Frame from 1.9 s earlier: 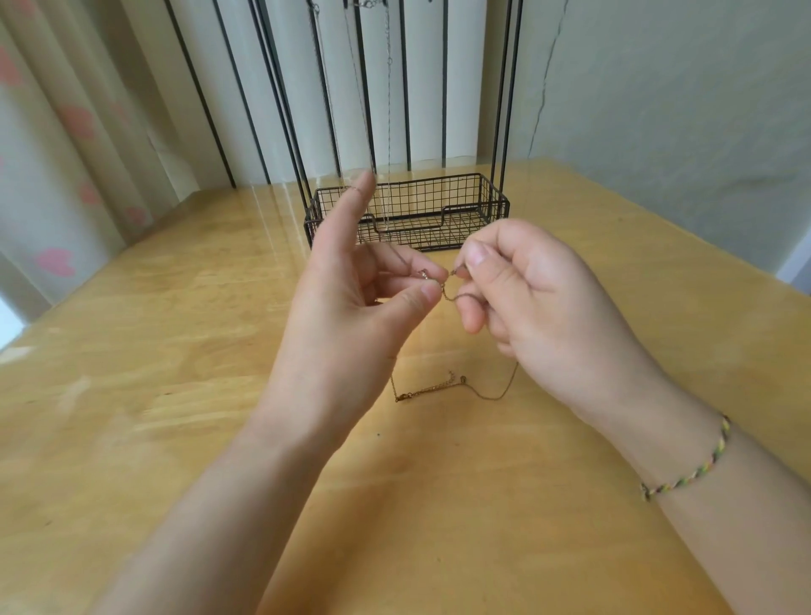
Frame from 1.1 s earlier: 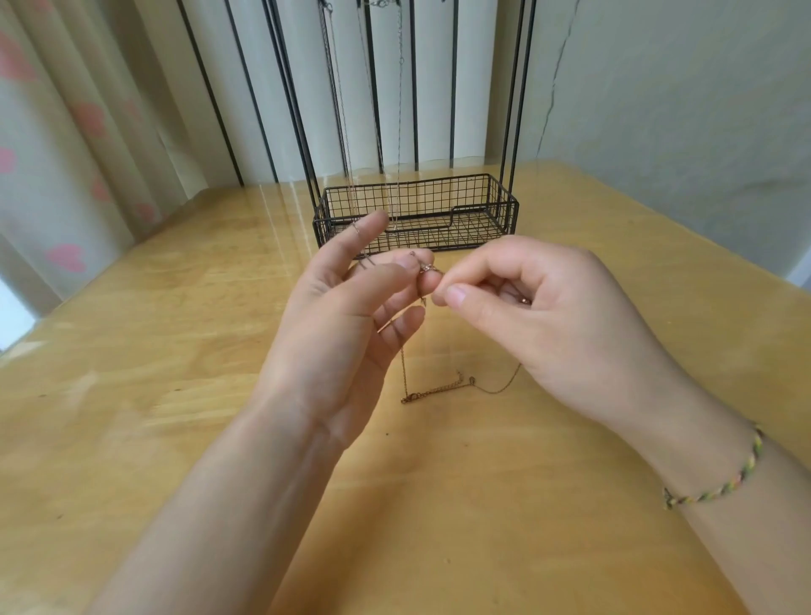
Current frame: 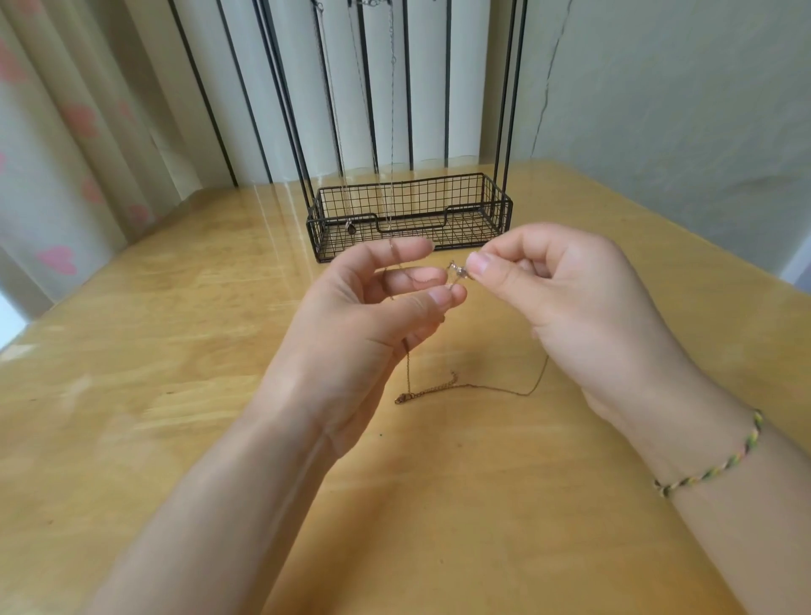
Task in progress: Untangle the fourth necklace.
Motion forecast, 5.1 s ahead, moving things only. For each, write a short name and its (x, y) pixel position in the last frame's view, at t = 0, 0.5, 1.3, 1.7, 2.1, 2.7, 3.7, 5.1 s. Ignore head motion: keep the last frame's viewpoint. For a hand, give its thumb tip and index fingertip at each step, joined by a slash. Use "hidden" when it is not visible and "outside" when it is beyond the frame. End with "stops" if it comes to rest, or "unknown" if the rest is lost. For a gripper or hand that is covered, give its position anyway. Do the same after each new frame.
thin gold chain necklace: (456, 273) (452, 280) (461, 318) (457, 325) (456, 331) (461, 333) (455, 335) (449, 352)
left hand: (462, 302)/(445, 237) (452, 289)/(423, 230) (437, 283)/(447, 287) (421, 302)/(433, 305) (472, 274)/(469, 260) (455, 267)/(463, 259) (446, 285)/(446, 283) (469, 306)/(460, 303)
right hand: (463, 249)/(466, 270) (464, 255)/(449, 258) (454, 276)/(457, 288) (457, 278)/(460, 292) (455, 267)/(450, 283) (455, 261)/(447, 273) (445, 274)/(441, 282) (460, 283)/(463, 280)

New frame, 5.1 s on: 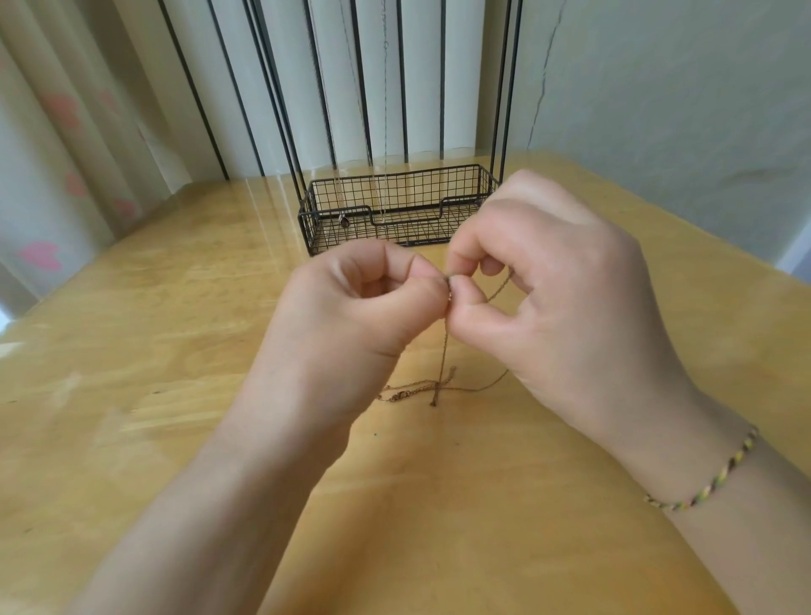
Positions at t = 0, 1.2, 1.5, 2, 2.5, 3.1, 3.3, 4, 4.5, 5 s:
thin gold chain necklace: (445, 347) (445, 352) (453, 350) (445, 351) (431, 356) (436, 360) (456, 340) (460, 334) (465, 346) (435, 344)
left hand: (465, 299)/(456, 297) (460, 300)/(455, 304) (474, 297)/(471, 306) (468, 302)/(462, 295) (454, 305)/(445, 307) (437, 313)/(422, 322) (448, 281)/(448, 284) (453, 268)/(467, 267) (478, 269)/(483, 251) (461, 284)/(455, 285)
right hand: (456, 276)/(460, 273) (461, 284)/(457, 276) (467, 275)/(462, 269) (460, 275)/(460, 270) (458, 272)/(461, 271) (458, 271)/(462, 271) (472, 270)/(469, 268) (470, 268)/(474, 267) (486, 254)/(490, 252) (473, 262)/(473, 265)

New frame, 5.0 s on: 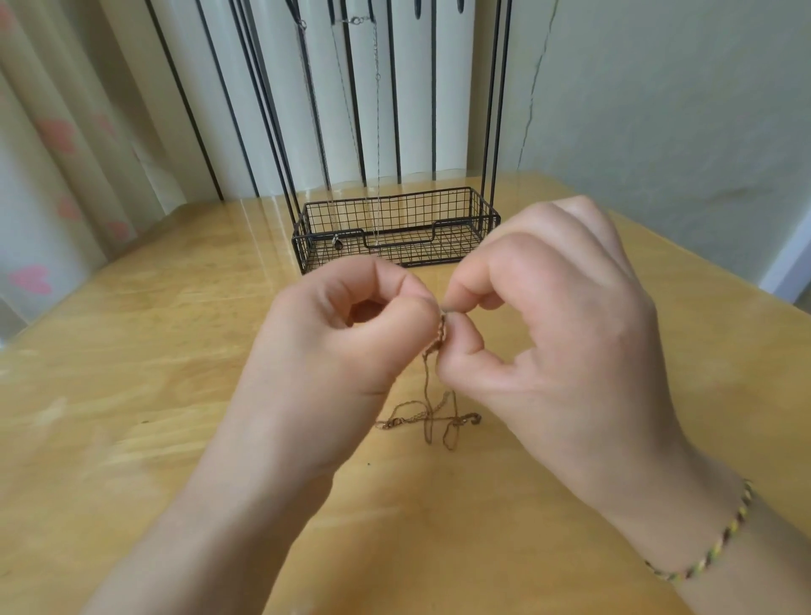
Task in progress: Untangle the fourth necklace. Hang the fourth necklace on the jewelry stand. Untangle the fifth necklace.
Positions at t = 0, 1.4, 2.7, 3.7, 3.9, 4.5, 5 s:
thin gold chain necklace: (427, 378) (431, 455) (455, 364) (460, 222) (447, 200) (433, 329) (447, 410)
left hand: (452, 322)/(446, 320) (392, 348)/(394, 375) (439, 346)/(430, 348) outside outside (425, 133)/(410, 154) (495, 350)/(493, 330)
right hand: (464, 295)/(464, 298) (466, 375)/(479, 391) (581, 244)/(570, 252) (481, 282)/(464, 288) (477, 273)/(454, 283) (492, 294)/(475, 285) (467, 346)/(461, 318)

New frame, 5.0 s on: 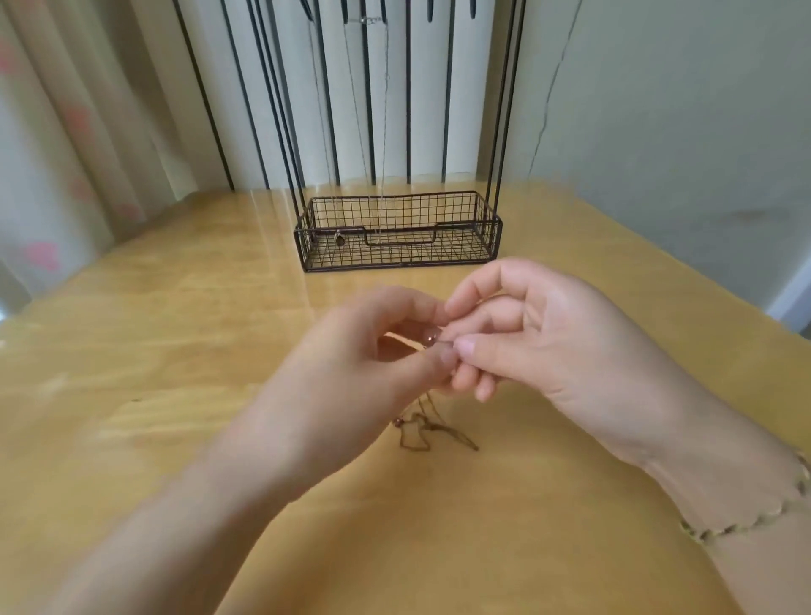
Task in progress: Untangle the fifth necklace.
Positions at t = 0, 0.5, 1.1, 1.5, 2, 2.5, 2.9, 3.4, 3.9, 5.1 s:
thin gold chain necklace: (426, 408) (396, 435) (395, 435) (393, 436) (395, 437) (398, 433) (394, 427) (397, 431) (394, 429) (401, 427)
left hand: (477, 352)/(477, 332) (429, 374)/(435, 382) (442, 366)/(440, 391) (434, 356)/(438, 389) (449, 351)/(433, 372) (435, 356)/(434, 371) (424, 333)/(424, 362) (423, 342)/(437, 365) (437, 335)/(435, 362) (434, 337)/(439, 335)
right hand: (450, 347)/(446, 319) (441, 352)/(446, 335) (440, 346)/(428, 353) (435, 356)/(424, 357) (442, 368)/(435, 362) (451, 358)/(448, 357) (436, 348)/(425, 344) (429, 352)/(418, 353) (415, 360)/(416, 324) (450, 343)/(434, 351)

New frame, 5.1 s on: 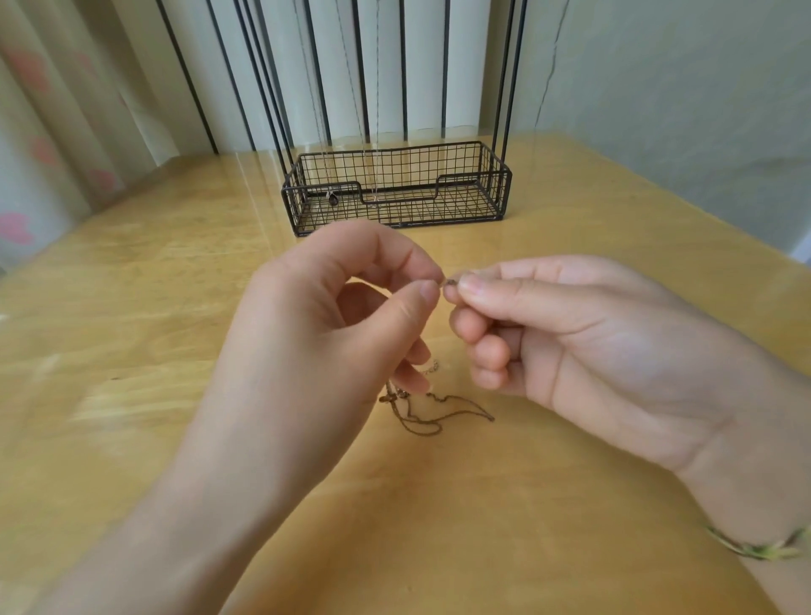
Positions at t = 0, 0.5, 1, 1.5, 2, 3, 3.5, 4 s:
thin gold chain necklace: (408, 398) (411, 406) (416, 395) (419, 392) (425, 397) (433, 365) (454, 392) (452, 391)
left hand: (445, 292)/(450, 289) (445, 289)/(450, 293) (443, 294)/(442, 306) (441, 289)/(439, 315) (440, 288)/(454, 305) (434, 301)/(447, 304) unknown
right hand: (464, 298)/(444, 309) (461, 303)/(442, 313) (441, 292)/(435, 306) (443, 294)/(430, 295) (455, 296)/(448, 289) (442, 315)/(445, 333) (431, 333)/(486, 357) (431, 345)/(468, 366)

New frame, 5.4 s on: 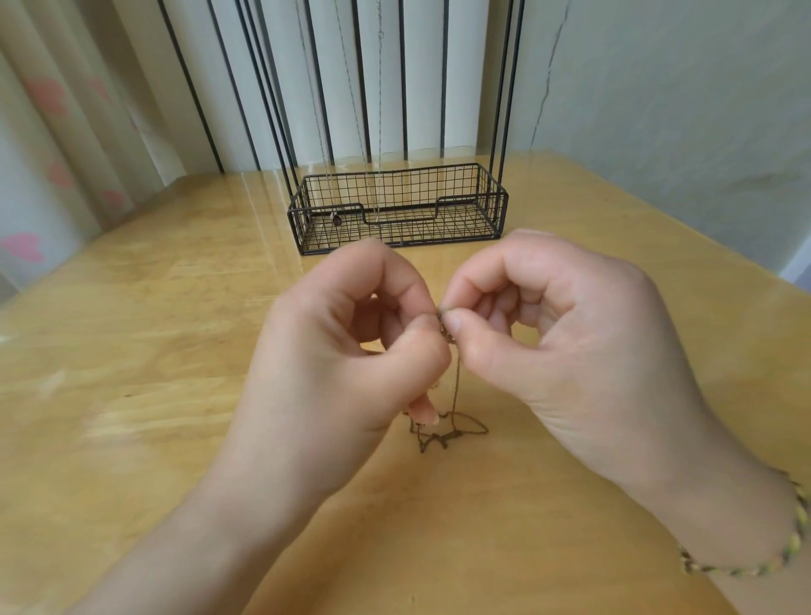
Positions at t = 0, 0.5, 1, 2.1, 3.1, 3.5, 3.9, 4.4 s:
thin gold chain necklace: (455, 393) (443, 390) (444, 412) (436, 395) (430, 393) (433, 396) (432, 397) (428, 387)
left hand: (440, 333)/(431, 334) (445, 321)/(449, 332) (437, 343)/(431, 353) (440, 330)/(453, 350) (438, 325)/(441, 341) (451, 332)/(451, 339) (449, 329)/(448, 339) (438, 310)/(442, 328)
right hand: (440, 329)/(440, 324) (459, 318)/(456, 319) (462, 304)/(457, 318) (449, 331)/(444, 334) (447, 326)/(438, 334) (462, 330)/(467, 332) (465, 331)/(470, 331) (461, 315)/(446, 307)

